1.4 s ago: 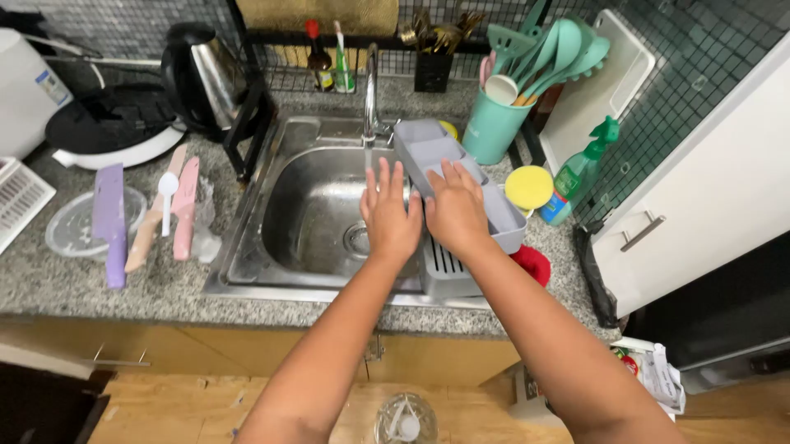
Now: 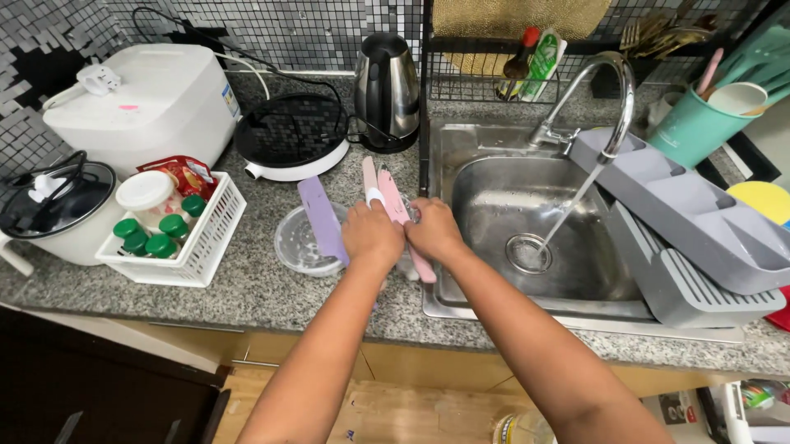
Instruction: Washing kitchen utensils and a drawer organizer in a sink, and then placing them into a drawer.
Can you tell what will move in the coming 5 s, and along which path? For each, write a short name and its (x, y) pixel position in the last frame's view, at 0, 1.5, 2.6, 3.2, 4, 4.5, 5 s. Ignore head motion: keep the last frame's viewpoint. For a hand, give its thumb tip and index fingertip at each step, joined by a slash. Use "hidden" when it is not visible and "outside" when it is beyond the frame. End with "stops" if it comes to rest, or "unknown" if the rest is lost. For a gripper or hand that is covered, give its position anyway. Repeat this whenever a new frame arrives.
pink knife: (402, 222) (491, 220) (596, 231) (601, 231) (601, 215) (594, 196) (588, 202)
long peach knife: (374, 203) (451, 201) (578, 207) (569, 206) (570, 192) (565, 197) (580, 217)
white plastic spoon: (375, 201) (447, 196) (571, 215) (565, 217) (568, 210) (562, 216) (570, 211)
left hand: (398, 224)/(374, 207) (459, 201)/(452, 207) (566, 221)/(570, 221) (557, 225)/(558, 223) (559, 216)/(560, 213) (557, 223)/(559, 216) (567, 227)/(569, 228)
right hand: (406, 223)/(412, 204) (491, 213)/(488, 209) (585, 225)/(580, 224) (593, 211)/(573, 228) (588, 226)/(575, 217) (582, 208)/(569, 203) (578, 221)/(572, 220)

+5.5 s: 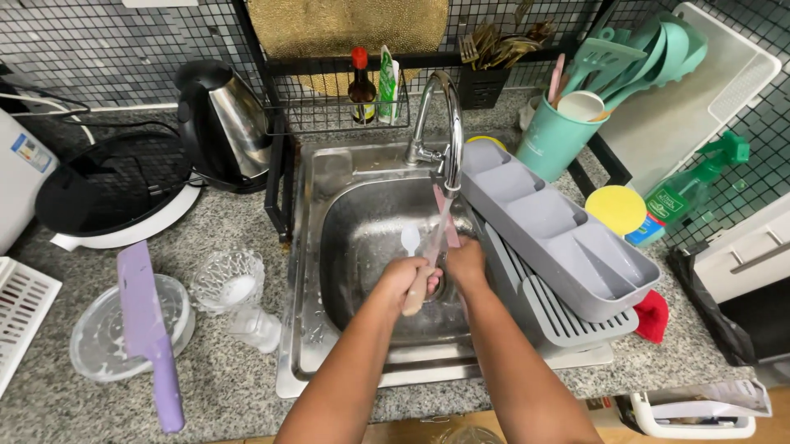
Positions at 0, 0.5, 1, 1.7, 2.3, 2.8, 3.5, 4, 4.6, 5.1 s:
pink knife: (451, 232) (453, 236) (446, 234) (449, 221) (455, 236) (454, 239) (450, 239) (449, 247) (449, 296) (416, 261)
long peach knife: (430, 257) (432, 261) (425, 267) (408, 220) (429, 230) (441, 253) (442, 234) (416, 242) (417, 261) (401, 262)
white plastic spoon: (411, 250) (419, 249) (413, 258) (409, 239) (426, 229) (437, 246) (439, 248) (419, 246) (400, 247) (382, 253)
left hand: (424, 260)/(435, 268) (426, 241)/(443, 252) (426, 267)/(435, 274) (427, 235)/(428, 219) (442, 243)/(440, 230) (448, 261)/(454, 261) (440, 259)/(432, 263) (429, 258)/(425, 258) (418, 247)/(428, 252) (393, 247)/(407, 245)
right hand: (447, 245)/(447, 241) (455, 252)/(443, 248) (445, 246)/(439, 241) (449, 245)/(451, 241) (455, 246)/(454, 232) (456, 249)/(452, 236) (445, 247)/(438, 244) (447, 245)/(438, 240) (438, 251)/(438, 238) (401, 269)/(413, 243)

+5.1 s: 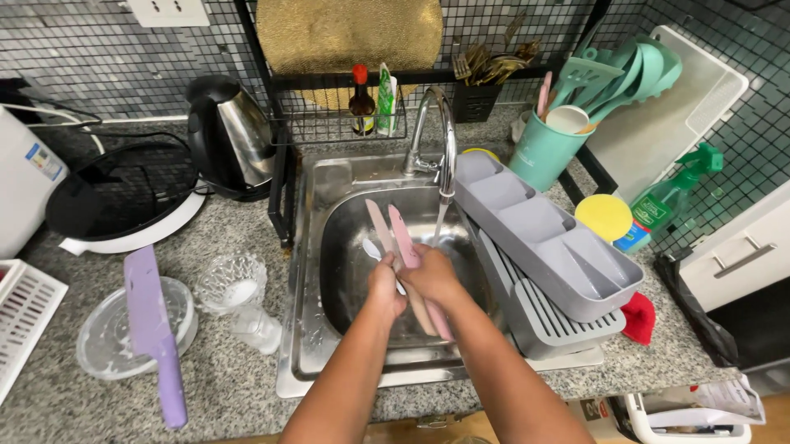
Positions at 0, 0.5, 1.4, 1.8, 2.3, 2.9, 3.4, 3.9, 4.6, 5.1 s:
pink knife: (413, 265) (381, 267) (376, 278) (381, 265) (516, 250) (569, 242) (576, 220) (571, 228) (555, 228) (551, 218)
long peach knife: (399, 268) (382, 280) (371, 295) (378, 284) (504, 275) (560, 256) (564, 230) (556, 234) (544, 237) (541, 230)
white plastic spoon: (380, 259) (363, 265) (331, 268) (352, 263) (471, 264) (512, 261) (505, 230) (521, 221) (513, 224) hidden
left hand: (391, 253)/(405, 251) (376, 260)/(386, 256) (350, 270)/(357, 262) (357, 267)/(370, 276) (472, 277)/(476, 280) (513, 265)/(525, 266) (510, 227)/(513, 228) (525, 218)/(500, 207) (517, 225)/(510, 217) (525, 223)/(519, 209)
right hand: (399, 273)/(411, 248) (384, 275)/(385, 255) (379, 315)/(380, 271) (386, 311)/(391, 256) (500, 299)/(510, 244) (554, 273)/(560, 230) (564, 245)/(561, 219) (564, 248)/(561, 221) (556, 254)/(555, 221) (545, 248)/(558, 213)

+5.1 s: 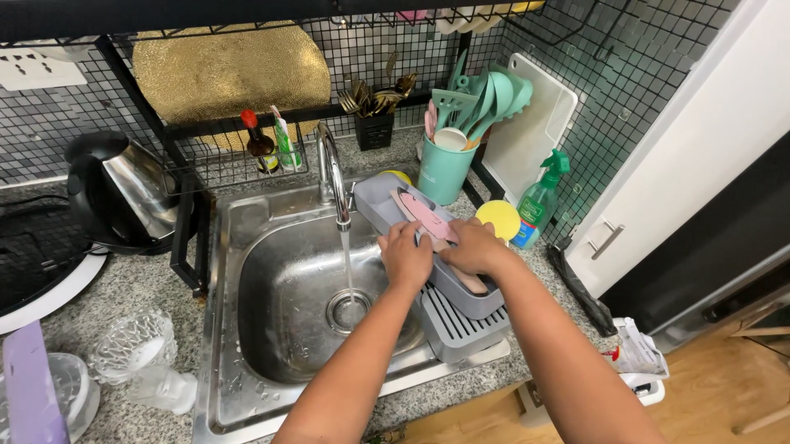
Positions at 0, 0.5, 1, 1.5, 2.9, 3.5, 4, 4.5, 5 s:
purple cleaver: (32, 402) (32, 402) (32, 402) (32, 402) (45, 395) (74, 317) (295, 300) (345, 266) (353, 250)
left hand: (425, 236)/(419, 224) (423, 235)/(416, 216) (400, 256)/(387, 232) (343, 297)/(323, 266) (57, 392)/(34, 372) (86, 344)/(60, 317) (286, 292)/(299, 269) (345, 277)/(355, 252) (357, 250)/(358, 233)
right hand: (442, 257)/(452, 223) (432, 252)/(444, 213) (411, 271)/(420, 224) (363, 304)/(368, 250) (75, 406)/(87, 369) (123, 376)/(147, 333) (312, 303)/(307, 297) (357, 274)/(352, 266) (360, 257)/(356, 251)

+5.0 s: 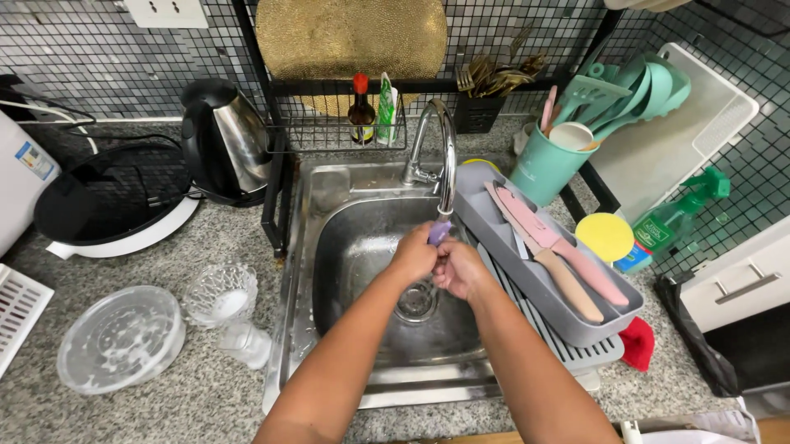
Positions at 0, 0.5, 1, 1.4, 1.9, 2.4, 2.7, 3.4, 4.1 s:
purple cleaver: (433, 244) (420, 268) (432, 251) (429, 270) (432, 277) (451, 255) (421, 250) (427, 259) (557, 186)
left hand: (438, 245)/(441, 227) (435, 243)/(441, 231) (428, 249)/(436, 235) (428, 262)/(435, 259) (429, 270)/(436, 267) (425, 270)/(441, 264) (395, 262)/(404, 257) (406, 233)/(409, 236) (508, 215)/(525, 182)
right hand: (438, 252)/(435, 245) (437, 251)/(437, 253) (431, 232)/(435, 247) (427, 227)/(443, 241) (433, 229)/(439, 235) (470, 209)/(473, 212) (479, 221)/(515, 210) (440, 254)/(435, 234) (582, 199)/(592, 181)

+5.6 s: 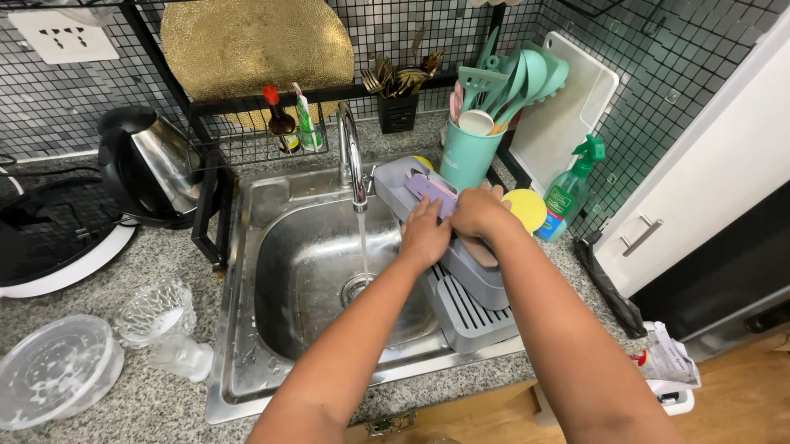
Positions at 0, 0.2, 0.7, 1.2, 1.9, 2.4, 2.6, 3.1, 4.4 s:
purple cleaver: (441, 203) (441, 203) (436, 199) (435, 199) (437, 204) (437, 203) (437, 203) (430, 200) (418, 188)
left hand: (450, 216)/(438, 198) (449, 215)/(436, 197) (441, 214)/(428, 192) (437, 211)/(422, 190) (437, 213)/(424, 195) (435, 211)/(423, 193) (436, 211)/(423, 193) (438, 208)/(426, 194) (427, 203)/(420, 191)
right hand: (452, 218)/(466, 208) (449, 218)/(463, 208) (438, 216)/(451, 202) (436, 216)/(452, 195) (455, 207)/(459, 190) (464, 201)/(459, 196) (462, 204)/(456, 198) (451, 201)/(454, 195) (435, 204)/(439, 194)

